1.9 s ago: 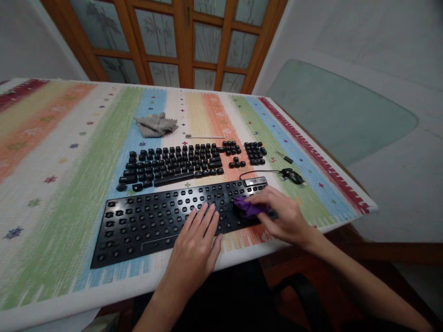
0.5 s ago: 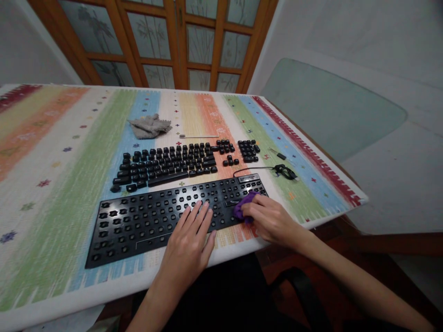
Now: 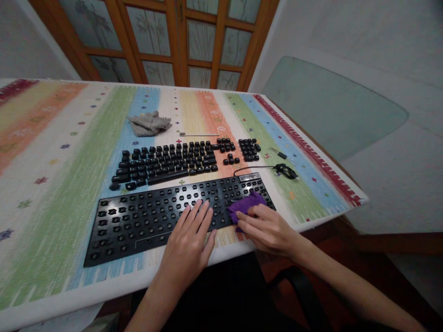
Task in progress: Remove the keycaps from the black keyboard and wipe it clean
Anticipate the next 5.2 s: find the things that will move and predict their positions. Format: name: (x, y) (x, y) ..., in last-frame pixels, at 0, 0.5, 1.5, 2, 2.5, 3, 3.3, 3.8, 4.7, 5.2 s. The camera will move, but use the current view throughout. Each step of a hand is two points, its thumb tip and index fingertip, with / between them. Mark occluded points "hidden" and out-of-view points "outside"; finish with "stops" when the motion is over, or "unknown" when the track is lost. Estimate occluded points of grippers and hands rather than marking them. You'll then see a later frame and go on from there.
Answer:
purple cleaning cloth: (246, 207) (245, 209) (248, 212) (250, 192) (261, 193) (233, 198) (243, 190) (236, 204) (238, 202) (238, 201)
right hand: (245, 227)/(237, 227) (239, 236)/(241, 237) (252, 210)/(247, 215) (262, 202)/(250, 203) (267, 190)/(264, 194) (243, 196)/(235, 205) (253, 189)/(242, 188) (235, 203)/(225, 196) (240, 198)/(237, 203) (243, 199)/(230, 201)

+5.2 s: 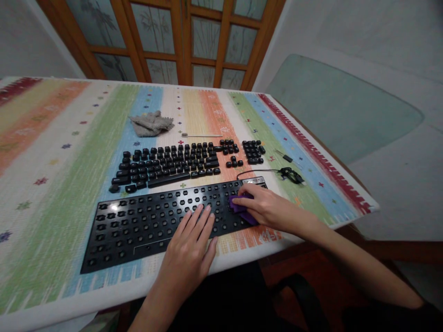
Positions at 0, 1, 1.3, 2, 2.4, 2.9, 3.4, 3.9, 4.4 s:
purple cleaning cloth: (242, 207) (243, 202) (241, 200) (245, 195) (244, 193) (250, 194) (255, 191) (253, 186) (265, 184)
right hand: (247, 205)/(233, 206) (247, 204)/(233, 208) (247, 197)/(229, 201) (252, 196)/(236, 201) (254, 196)/(236, 199) (261, 194)/(242, 194) (265, 188)/(246, 188) (265, 188)/(245, 184) (275, 185)/(256, 180)

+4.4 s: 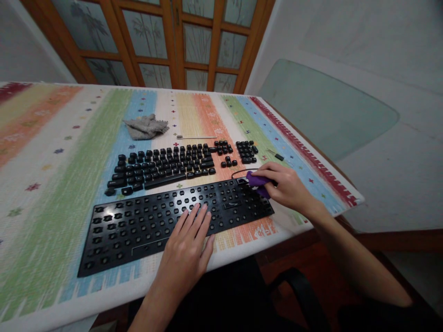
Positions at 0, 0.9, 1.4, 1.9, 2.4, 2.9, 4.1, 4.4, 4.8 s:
purple cleaning cloth: (258, 182) (260, 189) (254, 192) (257, 190) (250, 202) (253, 203) (252, 211) (255, 215) (267, 197)
right hand: (267, 182)/(249, 178) (270, 192)/(254, 192) (267, 197)/(249, 194) (269, 189)/(252, 185) (265, 204)/(255, 209) (266, 206)/(254, 212) (267, 214)/(255, 220) (273, 219)/(258, 225) (276, 197)/(268, 192)

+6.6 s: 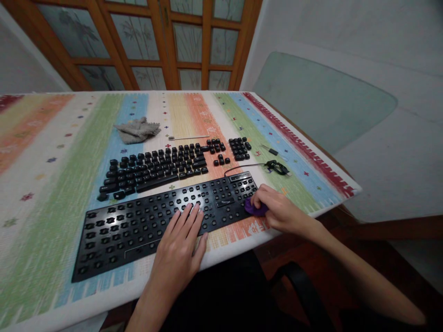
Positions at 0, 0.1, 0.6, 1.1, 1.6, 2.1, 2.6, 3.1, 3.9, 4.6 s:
purple cleaning cloth: (255, 207) (260, 203) (257, 198) (263, 194) (253, 208) (257, 219) (265, 202) (251, 206) (258, 204) (280, 201)
right hand: (270, 211)/(260, 211) (269, 204)/(265, 203) (275, 207)/(261, 208) (266, 194)/(269, 189) (262, 211)/(258, 209) (269, 217)/(261, 225) (276, 207)/(269, 207) (263, 208)/(262, 218) (271, 213)/(262, 221) (284, 200)/(284, 194)

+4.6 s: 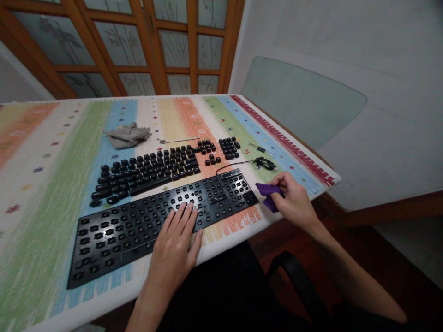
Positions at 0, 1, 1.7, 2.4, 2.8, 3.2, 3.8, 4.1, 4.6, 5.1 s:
purple cleaning cloth: (269, 194) (258, 200) (245, 188) (247, 191) (248, 194) (240, 180) (255, 176) (249, 181) (271, 172) (239, 170)
left hand: (198, 231)/(199, 210) (198, 231)/(199, 210) (198, 231)/(198, 210) (198, 232)/(199, 211) (199, 231)/(200, 212) (198, 229)/(199, 210) (199, 226)/(200, 207) (199, 223)/(199, 204) (182, 229)/(180, 206) (136, 237)/(130, 213)
right hand: (272, 192)/(272, 187) (268, 205)/(258, 206) (256, 193)/(245, 197) (261, 196)/(259, 208) (264, 191)/(263, 205) (253, 179)/(241, 185) (262, 174)/(256, 171) (258, 189)/(251, 189) (276, 170)/(275, 166) (243, 166)/(239, 162)

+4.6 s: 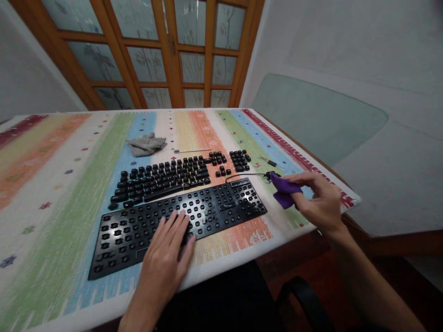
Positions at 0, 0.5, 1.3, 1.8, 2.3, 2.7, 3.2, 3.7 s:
purple cleaning cloth: (284, 189) (250, 184) (168, 145) (191, 123) (191, 139) stops
left hand: (190, 239)/(191, 216) (147, 243)/(144, 218) (163, 144)/(172, 138) (141, 134)/(145, 127) (124, 155)/(130, 154) (120, 169)/(125, 170) (123, 175)/(128, 177) (119, 172)/(121, 174)
right hand: (289, 187)/(287, 183) (254, 180)/(251, 176) (173, 153)/(169, 145) (194, 124)/(192, 123) (191, 141)/(191, 136) (204, 143)/(205, 144) (231, 164)/(231, 166) (235, 166)/(236, 168)

